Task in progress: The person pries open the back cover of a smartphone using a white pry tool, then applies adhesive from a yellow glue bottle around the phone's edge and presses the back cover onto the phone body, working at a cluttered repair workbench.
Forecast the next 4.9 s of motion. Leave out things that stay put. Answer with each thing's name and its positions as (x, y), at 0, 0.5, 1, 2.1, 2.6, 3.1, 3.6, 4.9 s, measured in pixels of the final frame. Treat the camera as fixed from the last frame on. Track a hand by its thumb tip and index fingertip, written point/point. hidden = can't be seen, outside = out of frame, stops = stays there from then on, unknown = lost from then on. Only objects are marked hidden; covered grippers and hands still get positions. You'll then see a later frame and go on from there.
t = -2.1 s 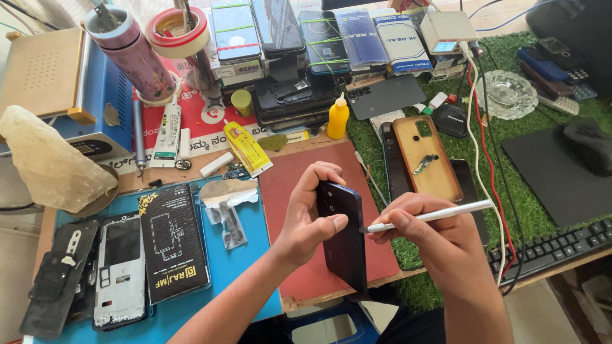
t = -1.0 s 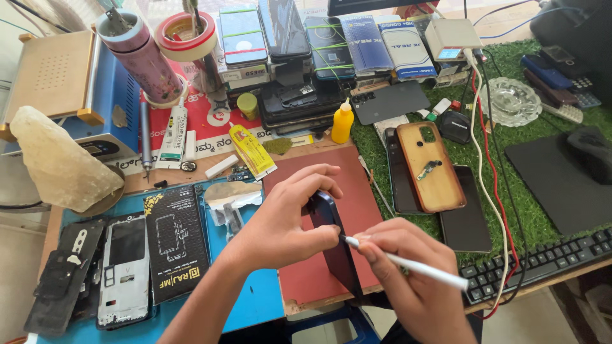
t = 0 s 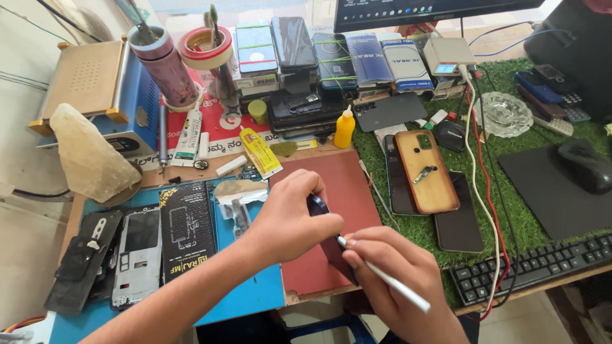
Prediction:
dark blue Vivo smartphone: (332, 241) (337, 203) (338, 204) (330, 199) (324, 193) (325, 212) (333, 213) (336, 210)
white pen-shaped pry tool: (383, 274) (397, 230) (382, 226) (373, 258) (371, 259) (397, 272) (399, 263) (393, 239)
left hand: (334, 222)/(312, 203) (348, 192)/(333, 169) (350, 187)/(335, 166) (342, 174)/(323, 153) (328, 169)/(314, 149) (303, 179)/(297, 167) (343, 207)/(318, 164) (353, 268)/(351, 237)
right hand: (350, 257)/(352, 247) (361, 219)/(364, 215) (356, 223)/(357, 217) (351, 244)/(351, 241) (350, 243)/(348, 240) (371, 256)/(369, 252) (373, 251)/(371, 248) (368, 238)/(384, 249)

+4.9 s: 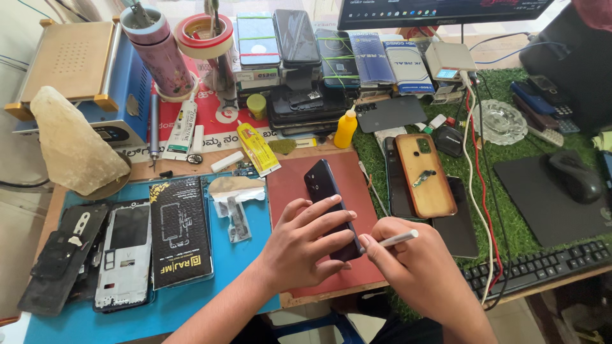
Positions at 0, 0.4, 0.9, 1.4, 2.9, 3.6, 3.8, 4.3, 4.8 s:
white pen-shaped pry tool: (390, 242) (389, 238) (394, 251) (400, 269) (409, 280) (409, 282) (406, 283) (398, 289) (394, 292)
left hand: (348, 269)/(347, 239) (347, 268)/(351, 235) (348, 268)/(353, 234) (347, 267)/(351, 234) (327, 274)/(352, 230) (349, 273)/(351, 227) (349, 277)/(350, 228) (349, 281)/(348, 230) (342, 276)/(345, 232)
right hand: (365, 240)/(381, 252) (364, 238)/(379, 253) (368, 245)/(378, 255) (376, 254)/(376, 263) (384, 262)/(376, 260) (380, 264)/(381, 263) (379, 267)/(378, 264) (372, 271)/(374, 269) (369, 274)/(372, 271)

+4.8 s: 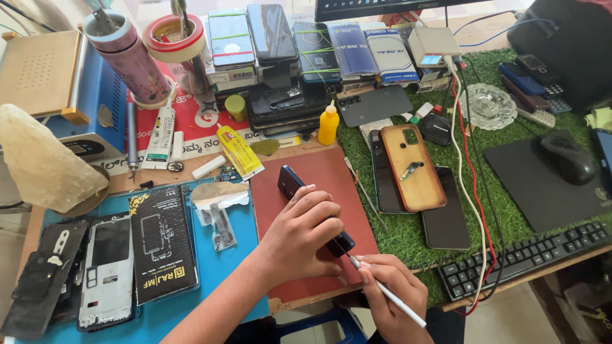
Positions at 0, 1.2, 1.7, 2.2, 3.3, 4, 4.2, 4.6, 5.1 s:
dark blue Vivo smartphone: (316, 210) (315, 207) (318, 207) (311, 211) (332, 195) (317, 214) (315, 214) (316, 216) (320, 217)
white pen-shaped pry tool: (386, 290) (389, 273) (435, 273) (373, 237) (385, 223) stops
yellow glue bottle: (328, 125) (328, 125) (328, 125) (328, 125) (369, 128) (407, 297) (406, 309) (400, 316) (383, 293)
left hand: (336, 275)/(335, 231) (333, 256)/(339, 222) (331, 262)/(339, 225) (329, 235)/(328, 227) (338, 181)/(330, 172) (349, 197)/(344, 187) (348, 202)/(344, 191) (342, 225)/(343, 199) (339, 221)/(350, 202)
right hand: (364, 271)/(366, 268) (358, 258)/(359, 248) (410, 257)/(401, 252) (375, 232)/(361, 216) (371, 123)/(374, 115) (419, 293)/(407, 270) (412, 297)/(405, 275) (400, 306)/(396, 283) (393, 279)/(375, 263)

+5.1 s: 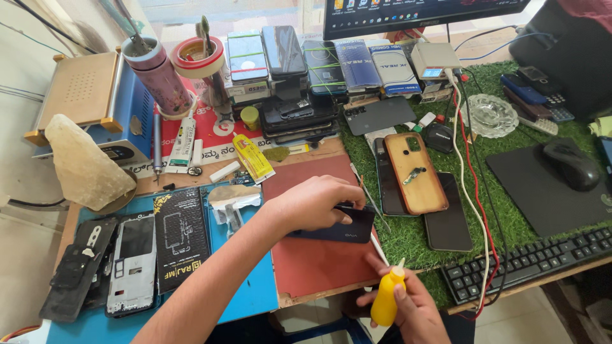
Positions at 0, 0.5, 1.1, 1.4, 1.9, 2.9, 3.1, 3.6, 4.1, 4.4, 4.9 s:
dark blue Vivo smartphone: (328, 221) (327, 219) (318, 229) (316, 232) (315, 234) (316, 234) (317, 233) (323, 221) (311, 227) stops
yellow glue bottle: (388, 295) (412, 295) (411, 320) (413, 322) (411, 321) (410, 319) (411, 319) (415, 309) (410, 302) (401, 290) (400, 290)
left hand: (345, 225)/(357, 207) (342, 233)/(358, 223) (351, 255)/(335, 250) (341, 252)/(330, 252) (342, 255)/(329, 255) (343, 255)/(330, 254) (345, 254)/(331, 254) (346, 263)/(352, 221) (346, 264)/(337, 207) stops
right hand: (400, 284)/(382, 269) (406, 293)/(408, 270) (397, 328)/(414, 301) (401, 327)/(414, 299) (398, 325)/(413, 295) (399, 321)/(414, 291) (399, 320)/(413, 290) (401, 313)/(420, 287) (397, 307)/(412, 283) (390, 293)/(403, 273) (390, 292)/(403, 272)

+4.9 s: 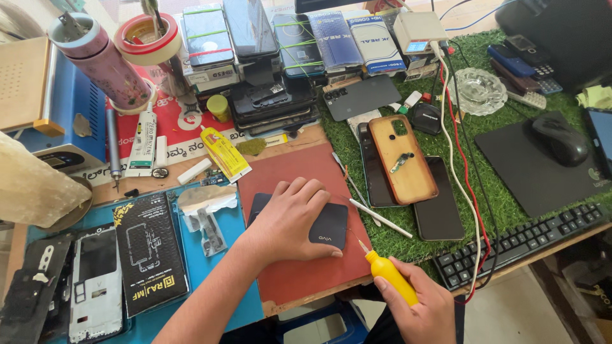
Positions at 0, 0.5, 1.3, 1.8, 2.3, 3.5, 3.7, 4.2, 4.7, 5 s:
dark blue Vivo smartphone: (297, 223) (298, 221) (299, 219) (299, 219) (301, 222) (300, 223) (299, 224) (299, 232) stops
white pen-shaped pry tool: (379, 217) (379, 217) (379, 217) (379, 217) (379, 217) (367, 205) (393, 246) (413, 291) (389, 277) (381, 282)
yellow glue bottle: (391, 278) (391, 284) (393, 295) (388, 297) (364, 173) (327, 147) stops
left hand: (338, 258)/(324, 200) (334, 265)/(324, 200) (336, 265)/(323, 199) (332, 267)/(324, 202) (333, 267)/(329, 204) (332, 268)/(328, 210) (331, 268)/(327, 211) (324, 277)/(330, 220) (321, 280)/(330, 224) (319, 280)/(330, 225)
right hand: (381, 281)/(393, 259) (381, 288)/(393, 265) (383, 297)/(396, 273) (380, 302)/(391, 279) (358, 186)/(368, 157) (366, 206)/(367, 200) (388, 221)/(388, 202) (401, 280)/(389, 262) (388, 275)/(378, 266) (378, 279)/(368, 271)

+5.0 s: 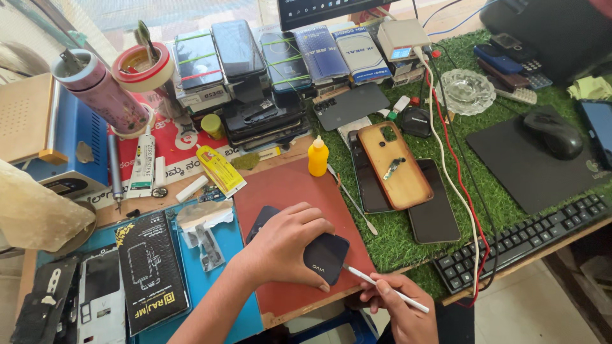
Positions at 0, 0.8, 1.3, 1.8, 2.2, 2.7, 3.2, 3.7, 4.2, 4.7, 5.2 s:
dark blue Vivo smartphone: (298, 246) (298, 246) (299, 247) (299, 245) (302, 247) (302, 245) (301, 246) (302, 246) (300, 246) (299, 245) (293, 231)
white pen-shaped pry tool: (386, 289) (385, 295) (387, 298) (381, 301) (383, 306) (382, 312) (379, 315) (376, 320) (373, 321) (365, 320) (410, 294)
left hand: (321, 289)/(329, 233) (322, 293)/(331, 235) (322, 293)/(332, 234) (322, 292)/(332, 234) (323, 294)/(333, 232) (324, 294)/(333, 232) (324, 293)/(333, 232) (326, 293)/(332, 229) (325, 291)/(332, 230) (322, 290)/(329, 228) (333, 263)/(321, 212)
right hand: (384, 286)/(373, 278) (384, 292)/(374, 287) (385, 293)/(373, 290) (381, 295)/(370, 292) (383, 301)/(373, 299) (380, 300)/(370, 297) (377, 304)/(367, 300) (375, 308)/(366, 303) (370, 307)/(363, 301) (363, 307)/(356, 299) (413, 285)/(403, 268)

